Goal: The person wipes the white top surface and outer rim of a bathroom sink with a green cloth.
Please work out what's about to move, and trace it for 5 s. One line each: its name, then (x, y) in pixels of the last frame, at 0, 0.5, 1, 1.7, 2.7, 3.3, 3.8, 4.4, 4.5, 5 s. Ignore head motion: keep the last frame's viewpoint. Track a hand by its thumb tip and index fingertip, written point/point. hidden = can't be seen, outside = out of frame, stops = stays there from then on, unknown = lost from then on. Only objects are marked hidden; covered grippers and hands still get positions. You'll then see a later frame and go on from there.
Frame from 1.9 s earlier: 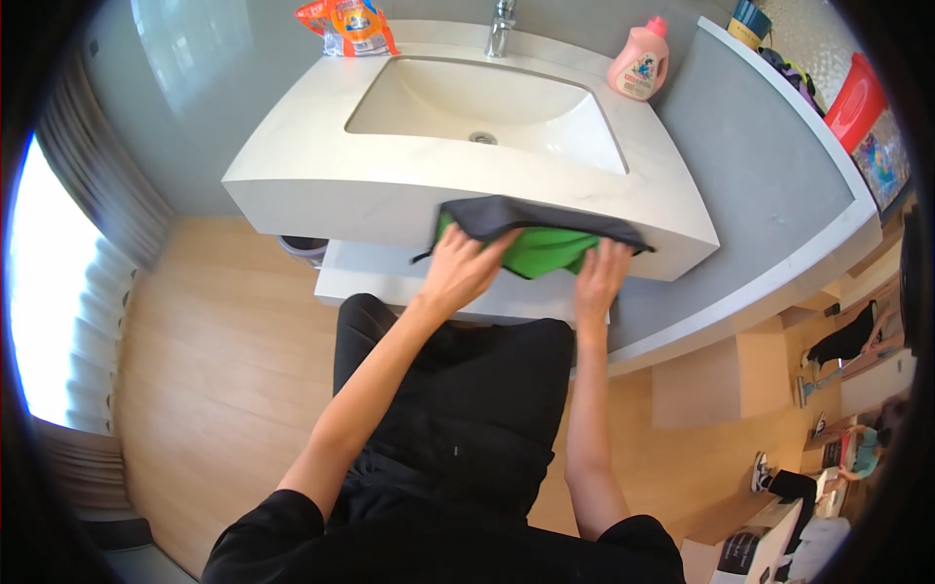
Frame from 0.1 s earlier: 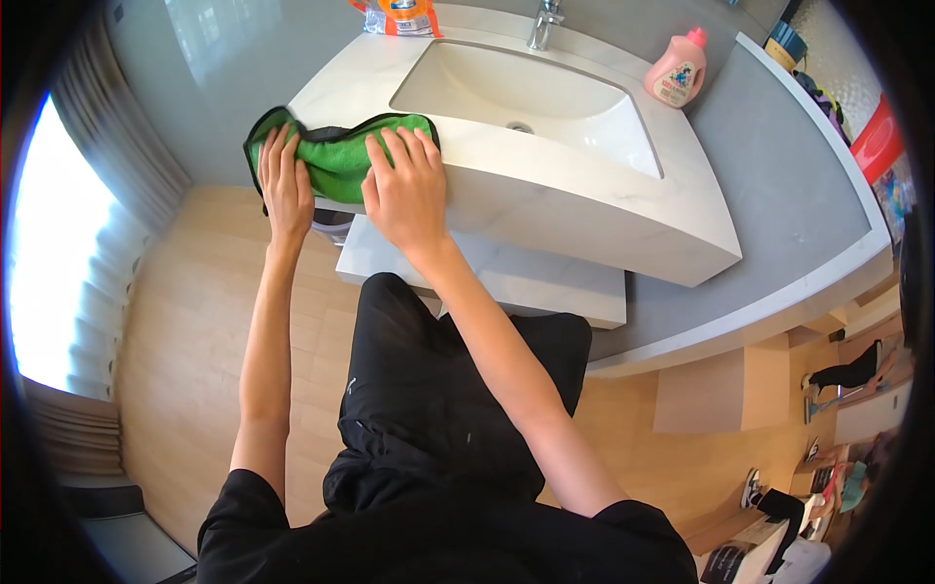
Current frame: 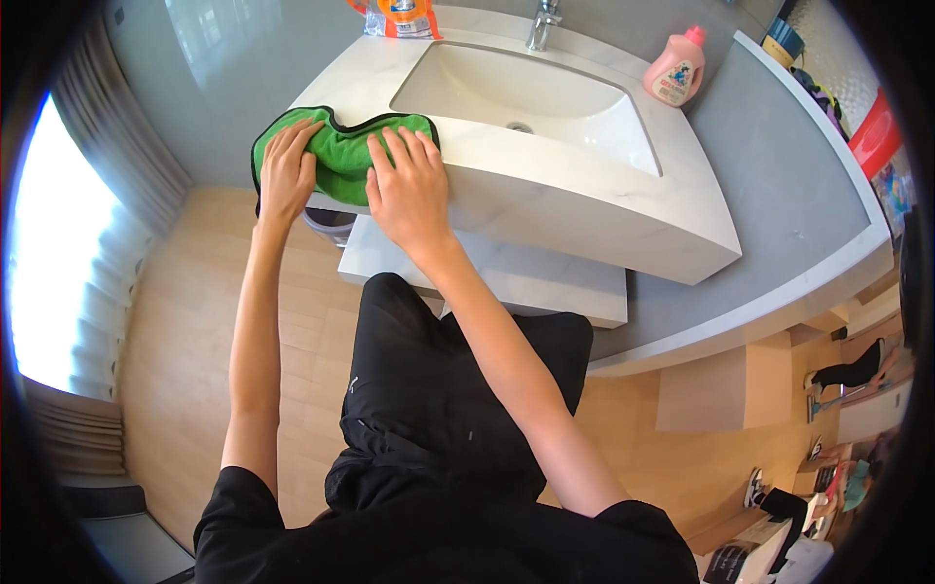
green cloth with black trim: (343, 158) (365, 139) (377, 136) (366, 100) (376, 137) (586, 185) (653, 201) (673, 147) (667, 135) (667, 148)
left hand: (305, 149)/(317, 123) (351, 109)/(365, 91) (387, 92)/(384, 63) (385, 69)/(380, 57) (401, 124)/(387, 103) (554, 193)/(561, 165) (645, 223)/(646, 189) (681, 160)/(670, 135) (674, 153)/(666, 129) (671, 163)/(666, 144)
right hand: (374, 171)/(376, 140) (376, 173)/(385, 141) (405, 203)/(401, 189) (493, 339)/(493, 337) (418, 172)/(428, 149) (654, 184)/(660, 202) (666, 196)/(675, 180) (679, 153)/(677, 134) stops

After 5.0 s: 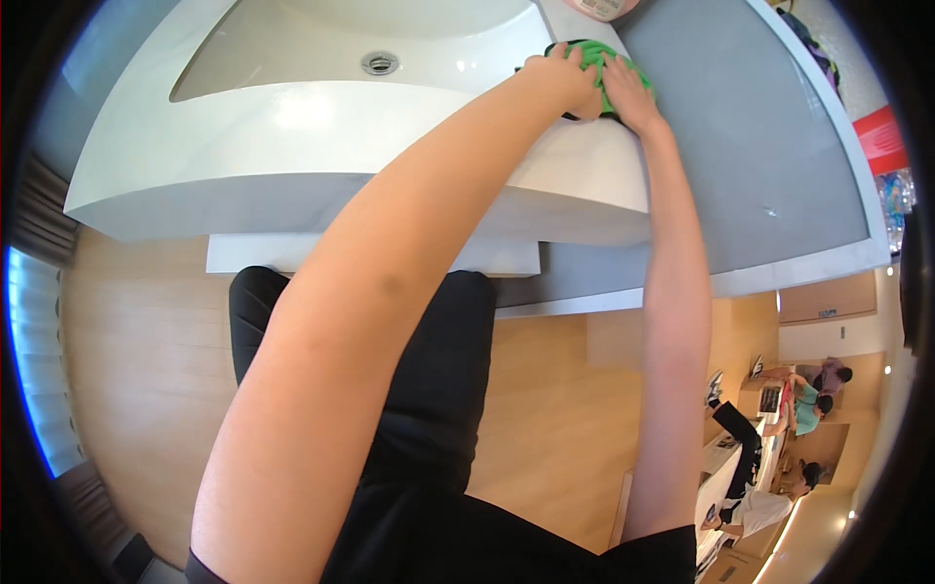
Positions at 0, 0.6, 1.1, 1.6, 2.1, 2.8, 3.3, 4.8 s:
green cloth with black trim: (590, 73) (617, 146) (362, 127) (253, 139) (428, 141) (395, 100) (374, 124) (358, 100)
left hand: (596, 94)/(588, 68) (570, 155)/(586, 123) (277, 180)/(268, 137) (185, 189)/(185, 142) (410, 129)/(406, 102) (366, 39)/(354, 48) (334, 102)/(330, 81) (314, 65)/(310, 70)
right hand: (596, 80)/(595, 55) (603, 134)/(612, 110) (338, 134)/(362, 82) (217, 166)/(240, 110) (449, 138)/(476, 111) (411, 58)/(427, 72) (400, 85)/(418, 98) (397, 62)/(417, 77)

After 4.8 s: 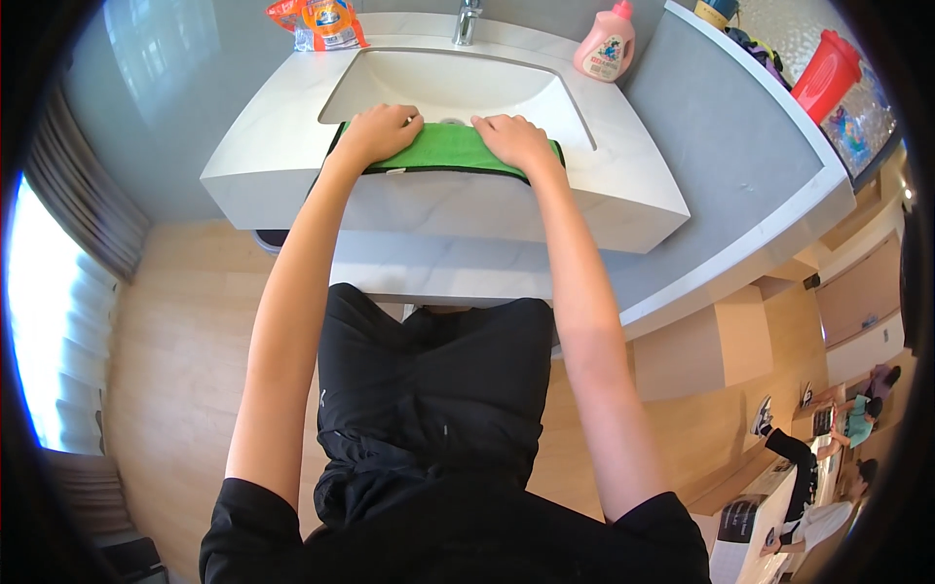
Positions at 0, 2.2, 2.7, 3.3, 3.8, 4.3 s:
green cloth with black trim: (446, 147) (441, 171) (443, 172) (444, 166) (443, 169) (444, 148)
right hand: (472, 122)/(482, 134) (483, 153)/(489, 139) (485, 153)/(491, 140) (482, 151)/(487, 134) (472, 142)/(478, 134) (477, 120)/(482, 129)

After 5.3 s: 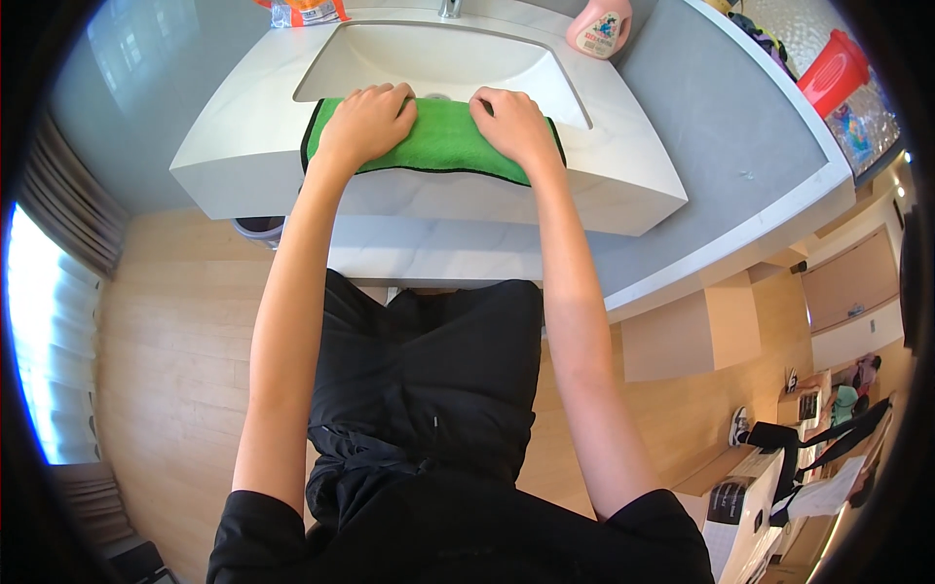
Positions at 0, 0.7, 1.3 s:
left hand: (407, 105)/(403, 101) (407, 138)/(406, 110) (431, 97)/(408, 101)
right hand: (477, 106)/(477, 111) (472, 134)/(476, 115) (463, 96)/(473, 107)

